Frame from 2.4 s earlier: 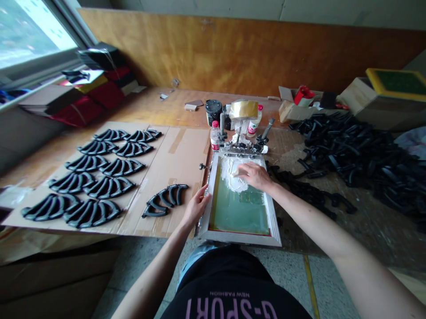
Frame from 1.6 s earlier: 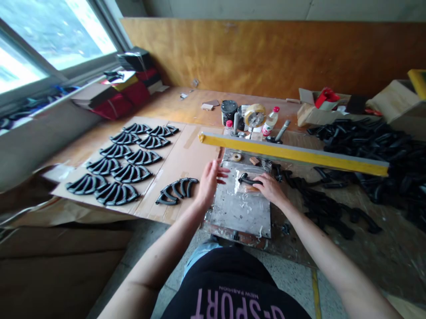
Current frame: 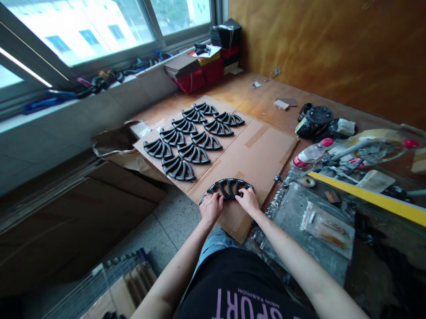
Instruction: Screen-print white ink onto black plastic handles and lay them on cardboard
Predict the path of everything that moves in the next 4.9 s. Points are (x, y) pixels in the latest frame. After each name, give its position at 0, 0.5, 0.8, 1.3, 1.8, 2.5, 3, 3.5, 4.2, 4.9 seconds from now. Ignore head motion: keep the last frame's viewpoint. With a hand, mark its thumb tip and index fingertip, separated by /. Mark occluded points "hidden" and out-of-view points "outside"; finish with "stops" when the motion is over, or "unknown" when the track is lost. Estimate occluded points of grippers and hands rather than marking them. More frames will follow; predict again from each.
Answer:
screen-printing frame with yellow edge: (373, 193) (373, 193) (373, 193) (373, 193) (373, 193) (373, 193) (373, 193) (373, 193) (373, 193) (324, 238)
fan-shaped bunch of black handles: (228, 189) (235, 178) (236, 176) (241, 162) (261, 124) (253, 122) stops
black plastic handle: (213, 200) (213, 193) (213, 193) (213, 193) hidden hidden hidden hidden (252, 198) (319, 241)
black plastic handle: hidden hidden hidden hidden hidden hidden hidden outside (341, 234) hidden
left hand: (222, 197)/(219, 194) (230, 184)/(227, 178) (242, 193)/(238, 180) (245, 174)/(242, 166) (264, 134)/(260, 129) (250, 159)/(250, 156) unknown
right hand: (237, 196)/(239, 192) (243, 192)/(244, 184) (247, 193)/(244, 187) (241, 198)/(238, 188) (236, 189)/(237, 178) (235, 185)/(238, 175) (319, 225)/(313, 219) outside (341, 241)/(331, 230) (424, 257)/(419, 245)

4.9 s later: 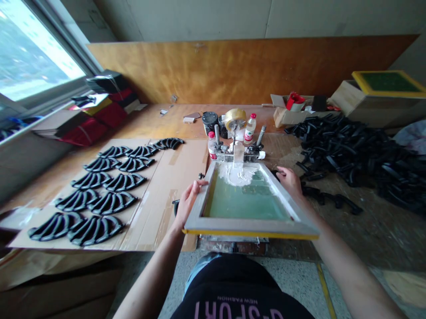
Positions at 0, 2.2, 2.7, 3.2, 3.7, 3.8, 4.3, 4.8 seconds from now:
screen-printing frame with yellow edge: (243, 198) (252, 161) (252, 161) (243, 200) (239, 205) (239, 205) (240, 206) (262, 157)
small ink-covered squeegee: (238, 154) (238, 154) (238, 154) (238, 154) (238, 181) (240, 193) (237, 174) (238, 160)
black plastic handle: hidden (185, 206) (172, 215) (169, 211) stops
black plastic handle: hidden (267, 182) (245, 190) hidden hidden hidden hidden (242, 189)
left hand: (197, 183)/(207, 185) (190, 205)/(196, 213) (178, 189)/(176, 193) (198, 192)/(207, 192) (211, 210)/(208, 199) (211, 210)/(208, 199) (210, 208)/(207, 198) (195, 162)/(204, 161)
right hand: (276, 172)/(274, 167) (264, 193)/(256, 190) (247, 193)/(244, 190) (262, 182)/(257, 177) (240, 182)/(238, 184) (245, 190)/(241, 194) (237, 179)/(234, 173) (255, 183)/(252, 178)

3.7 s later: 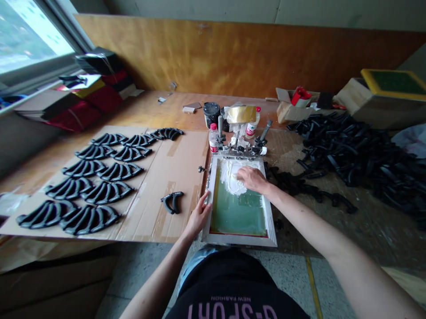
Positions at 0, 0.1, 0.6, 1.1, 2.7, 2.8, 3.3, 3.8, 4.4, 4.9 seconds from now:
screen-printing frame with yellow edge: (239, 200) (239, 200) (240, 201) (267, 154) (244, 197) (241, 201) (238, 200) (239, 201) (266, 160) (258, 160)
small ink-covered squeegee: (240, 176) (242, 188) (241, 170) (243, 155) (243, 155) (243, 155) (241, 188) (241, 174) (243, 143) (243, 143)
black plastic handle: hidden hidden hidden (243, 184) (160, 209) stops
black plastic handle: hidden hidden hidden hidden hidden hidden hidden hidden (243, 184) (159, 212)
left hand: (211, 204)/(208, 193) (211, 204)/(208, 193) (211, 203)/(207, 192) (198, 155)/(208, 154) (203, 188)/(210, 185) (207, 200)/(207, 192) (210, 204)/(207, 195) (210, 202)/(206, 193) (201, 160)/(214, 160) (168, 214)/(177, 220)
right hand: (241, 178)/(239, 179) (246, 186)/(242, 190) (239, 174)/(236, 168) (256, 179)/(254, 174) unknown

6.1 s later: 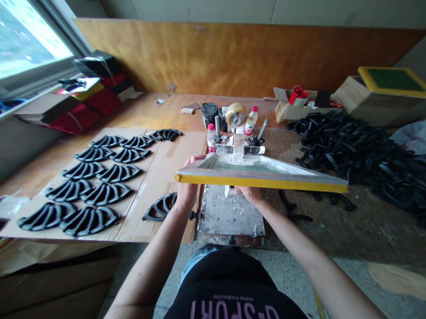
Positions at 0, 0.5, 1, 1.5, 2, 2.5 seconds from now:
screen-printing frame with yellow edge: (253, 173) (239, 199) (236, 199) (237, 199) (263, 160) (260, 159)
small ink-covered squeegee: (239, 144) (239, 144) (236, 186) (236, 180) (239, 142) (239, 142)
black plastic handle: hidden hidden hidden hidden (240, 183) (207, 206)
left hand: (197, 161)/(204, 159) (205, 195)/(208, 193) (208, 200)/(206, 193) (208, 199)/(205, 192) (195, 154)/(203, 153) (205, 203)/(213, 209)
right hand: (236, 186)/(234, 183) (266, 162)/(264, 156) (241, 184)/(238, 187) (237, 182)/(234, 180) (257, 168)/(257, 164) (237, 200)/(235, 196)

